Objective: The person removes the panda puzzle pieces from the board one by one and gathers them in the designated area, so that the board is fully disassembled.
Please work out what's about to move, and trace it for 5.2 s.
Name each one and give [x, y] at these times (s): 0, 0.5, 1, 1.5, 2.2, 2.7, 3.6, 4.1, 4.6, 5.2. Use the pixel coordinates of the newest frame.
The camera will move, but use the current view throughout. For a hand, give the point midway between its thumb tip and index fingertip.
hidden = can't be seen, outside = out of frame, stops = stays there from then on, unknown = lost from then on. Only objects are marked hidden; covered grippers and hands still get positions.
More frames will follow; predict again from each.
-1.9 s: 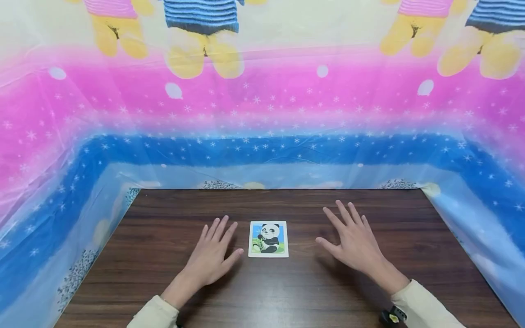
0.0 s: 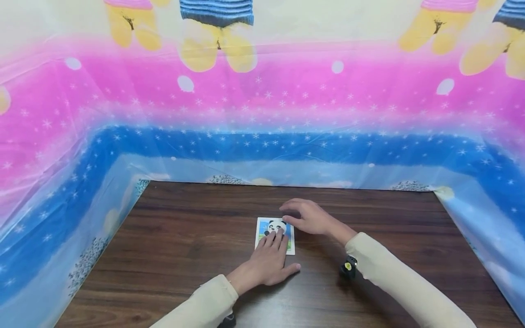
blue sky corner puzzle piece: [264, 225] [264, 225] [264, 225] [264, 225] [263, 224] [263, 225] [264, 223] [268, 216] [301, 213] [322, 226]
right hand: [276, 211] [264, 213] [259, 217] [258, 218] [259, 216] [259, 216] [259, 216] [265, 209] [296, 206] [313, 218]

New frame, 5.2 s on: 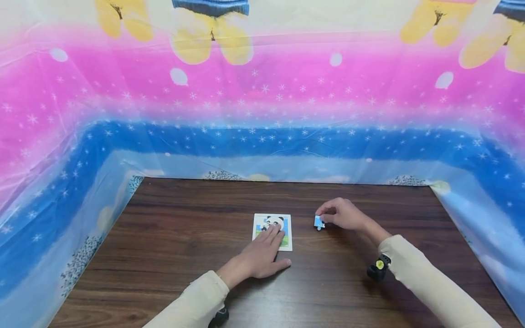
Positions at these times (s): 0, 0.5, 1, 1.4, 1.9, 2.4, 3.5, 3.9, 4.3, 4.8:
white panda head puzzle piece: [272, 220] [272, 220] [272, 220] [272, 220] [272, 220] [272, 220] [272, 221] [273, 219] [277, 216] [301, 213]
right hand: [311, 214] [311, 215] [307, 209] [292, 206] [271, 209] [263, 213] [263, 214] [266, 212] [270, 208] [291, 205]

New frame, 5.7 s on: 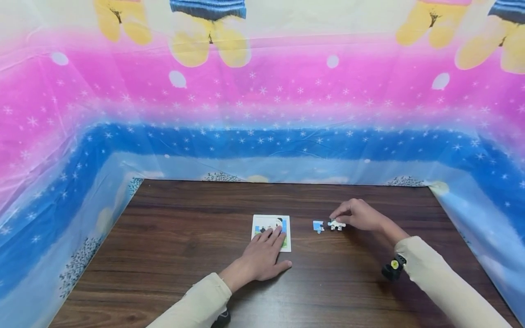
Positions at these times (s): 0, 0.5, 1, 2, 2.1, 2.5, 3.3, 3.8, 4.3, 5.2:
right hand: [324, 217] [324, 220] [321, 213] [279, 211] [276, 212] [271, 215] [274, 217] [272, 218] [270, 218] [274, 217]

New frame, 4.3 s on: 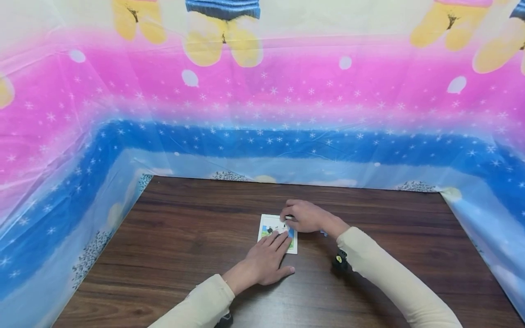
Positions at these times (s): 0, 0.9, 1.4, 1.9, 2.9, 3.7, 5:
panda ear and sky corner puzzle piece: [289, 226] [289, 223] [292, 222] [316, 218] [364, 228] [361, 231] hidden
right hand: [277, 219] [281, 217] [286, 216] [308, 210] [352, 217] [348, 222] [289, 210]

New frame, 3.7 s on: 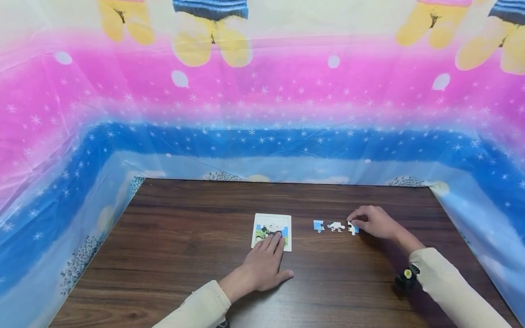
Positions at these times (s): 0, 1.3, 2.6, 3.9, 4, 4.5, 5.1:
blue and green bamboo puzzle piece: [261, 231] [261, 231] [261, 230] [262, 227] [263, 227] [263, 226] [292, 219]
right hand: [341, 218] [282, 208] [254, 222] [256, 222] [256, 221] [254, 221] [282, 213]

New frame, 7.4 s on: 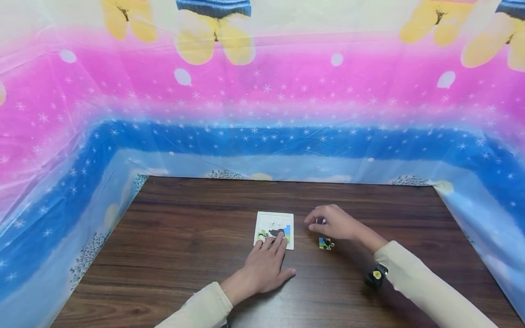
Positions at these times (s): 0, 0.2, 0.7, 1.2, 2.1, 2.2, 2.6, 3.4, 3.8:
right hand: [299, 222] [293, 219] [277, 213] [271, 214] [265, 223] stops

